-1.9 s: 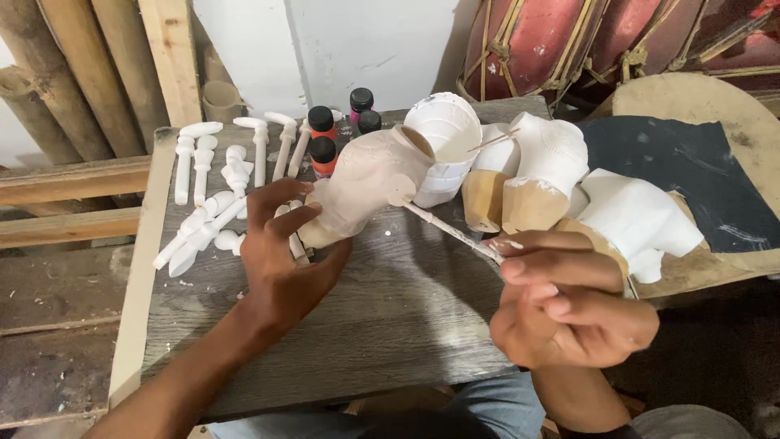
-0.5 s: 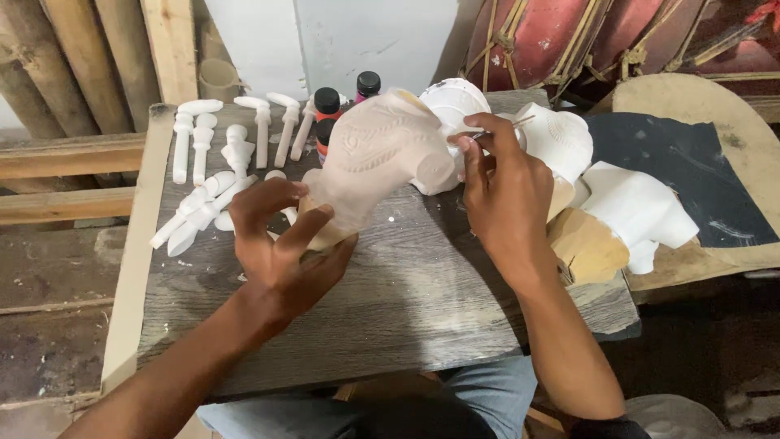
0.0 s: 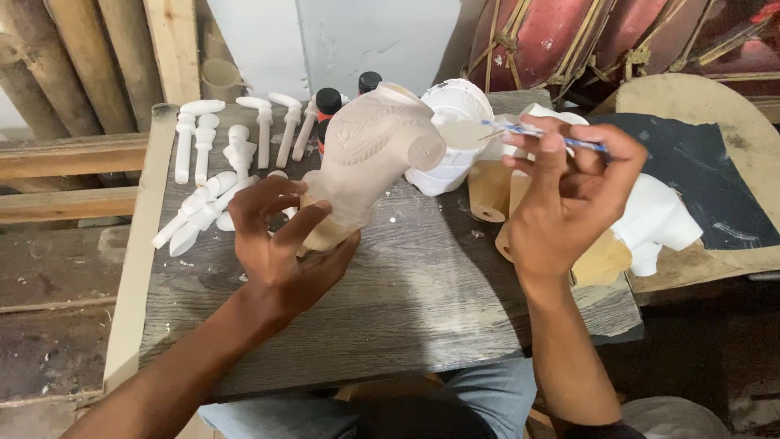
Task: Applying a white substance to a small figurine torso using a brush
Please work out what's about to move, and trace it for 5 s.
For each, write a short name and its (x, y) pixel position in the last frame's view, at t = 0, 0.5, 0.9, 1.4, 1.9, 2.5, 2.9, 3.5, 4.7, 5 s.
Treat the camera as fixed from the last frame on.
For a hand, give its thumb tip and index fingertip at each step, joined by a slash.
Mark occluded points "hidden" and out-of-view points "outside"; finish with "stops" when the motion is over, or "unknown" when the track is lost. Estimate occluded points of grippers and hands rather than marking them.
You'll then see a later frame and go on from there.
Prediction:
carved wooden figurine torso with pale coating: (367, 156) (360, 152) (372, 171) (362, 149) (352, 118) (334, 118) (332, 124) (346, 143) (341, 135) (342, 134)
thin paintbrush with blue and white handle: (536, 133) (533, 128) (488, 144) (468, 147) (475, 141) (529, 132) (510, 133) (481, 138) (523, 114) (544, 123)
left hand: (347, 219)/(323, 206) (349, 215)/(298, 195) (352, 217)/(313, 236) (355, 225)/(291, 165) (339, 198)/(336, 158) (335, 207)/(343, 156) (344, 215)/(336, 163) (369, 237)/(324, 189) (362, 215)/(307, 178) (363, 210)/(311, 175)
right hand: (563, 134)/(580, 137) (558, 139)/(599, 138) (485, 143)/(493, 128) (465, 148)/(457, 140) (471, 134)/(456, 129) (570, 142)/(564, 124) (537, 141)/(522, 124) (483, 135)/(468, 118) (561, 123)/(574, 108) (583, 133)/(596, 125)

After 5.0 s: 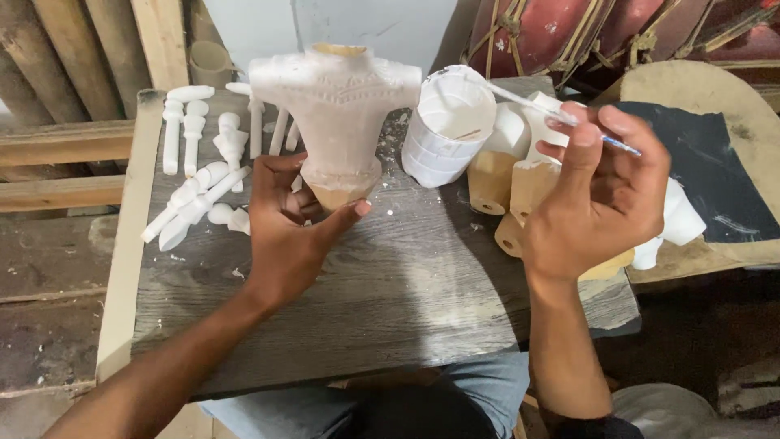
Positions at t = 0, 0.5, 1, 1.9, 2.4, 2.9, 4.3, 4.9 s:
carved wooden figurine torso with pale coating: (339, 124) (339, 124) (340, 125) (359, 137) stops
thin paintbrush with blue and white handle: (555, 115) (574, 136) (577, 218) (459, 243) (456, 241) (445, 245) (459, 244) (422, 259)
left hand: (361, 205)/(306, 167) (362, 204)/(308, 167) (360, 206)/(312, 170) (368, 219)/(311, 167) stops
right hand: (596, 127)/(609, 117) (609, 140)/(620, 141) (620, 246)/(639, 246) (485, 260)/(487, 251) (482, 253)/(481, 251) (475, 265)/(469, 256) (472, 261)/(467, 252) (443, 282)/(437, 270)

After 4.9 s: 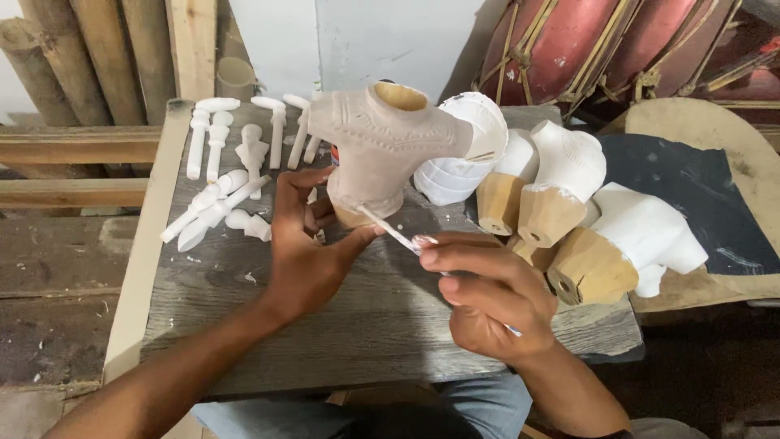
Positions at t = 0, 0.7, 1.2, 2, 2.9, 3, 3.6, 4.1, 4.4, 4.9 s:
thin paintbrush with blue and white handle: (436, 268) (481, 257) (425, 266) (417, 264) (425, 268) (447, 266) (458, 264) (443, 267) (436, 269) (432, 265)
right hand: (455, 291)/(451, 279) (486, 267)/(485, 263) (440, 285)/(432, 280) (441, 287)/(426, 279) (443, 288)/(438, 288) (463, 288)/(462, 284) (476, 293)/(467, 283) (461, 291)/(456, 287) (460, 292)/(445, 290) (446, 288)/(447, 289)

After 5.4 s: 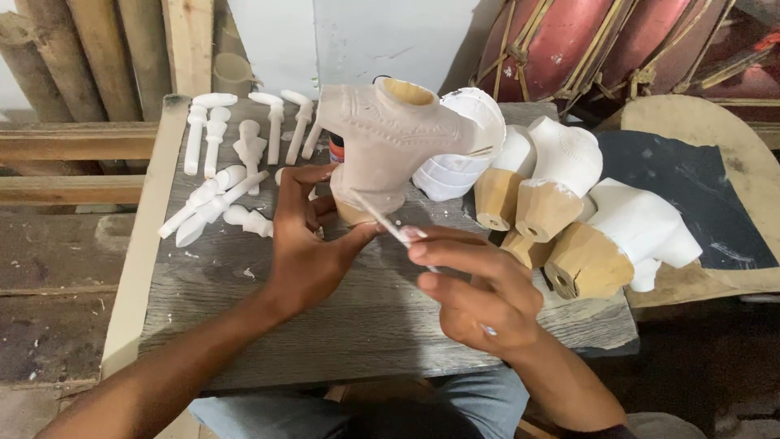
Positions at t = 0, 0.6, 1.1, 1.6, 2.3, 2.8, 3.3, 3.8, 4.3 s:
carved wooden figurine torso with pale coating: (384, 149) (377, 135) (371, 128) (373, 131) (395, 142) (388, 150) (375, 143) (371, 158) (378, 158)
thin paintbrush with blue and white handle: (422, 257) (453, 249) (459, 251) (470, 252) (452, 268) (443, 269) (477, 258) (448, 259) (448, 270)
left hand: (385, 225)/(335, 178) (370, 218)/(343, 160) (365, 209)/(355, 160) (359, 207)/(379, 167) (375, 226)/(346, 170) (379, 231)/(337, 178) (374, 227)/(324, 172) (372, 223)/(321, 181) (364, 208)/(329, 189)
right hand: (434, 280)/(429, 273) (471, 275)/(471, 269) (479, 283)/(478, 271) (484, 283)/(488, 273) (458, 293)/(470, 289) (428, 295)/(443, 268) (460, 288)/(497, 285) (458, 283)/(456, 284) (451, 293)/(452, 287)

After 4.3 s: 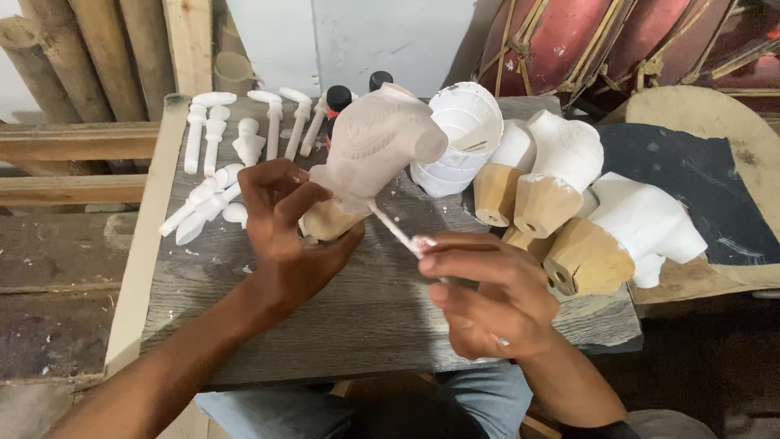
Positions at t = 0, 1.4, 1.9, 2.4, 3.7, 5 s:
carved wooden figurine torso with pale coating: (368, 156) (371, 159) (370, 155) (373, 160) (353, 152) (349, 147)
thin paintbrush with blue and white handle: (434, 268) (436, 266) (437, 262) (445, 256) (444, 262) (435, 262)
left hand: (356, 206)/(319, 188) (357, 215)/(328, 198) (358, 213)/(324, 198) (356, 213)/(329, 202) (364, 218)/(302, 171) (369, 217)/(291, 165)
right hand: (437, 292)/(437, 285) (448, 283)/(445, 283) (454, 289)/(448, 284) (461, 275)/(458, 275) (442, 286)/(450, 284) (449, 285)/(449, 285)

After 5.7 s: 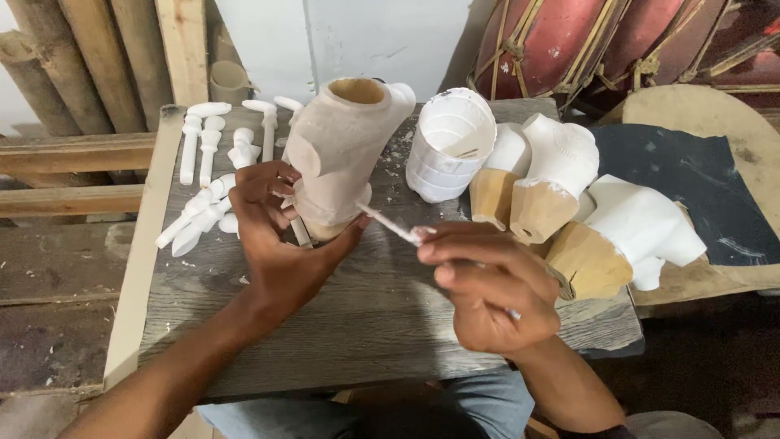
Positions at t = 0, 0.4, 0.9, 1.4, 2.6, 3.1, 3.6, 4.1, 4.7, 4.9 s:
thin paintbrush with blue and white handle: (438, 256) (441, 264) (445, 255) (434, 261) (428, 274) (437, 273) (437, 233) (437, 226) (474, 216) (495, 211)
right hand: (452, 273)/(441, 268) (464, 279)/(449, 281) (469, 278)/(457, 269) (448, 280)/(445, 274) (436, 291)/(443, 293) (448, 289)/(449, 287) (440, 245)/(437, 245) (453, 247)/(440, 238) (481, 230)/(478, 223) (514, 233)/(511, 227)

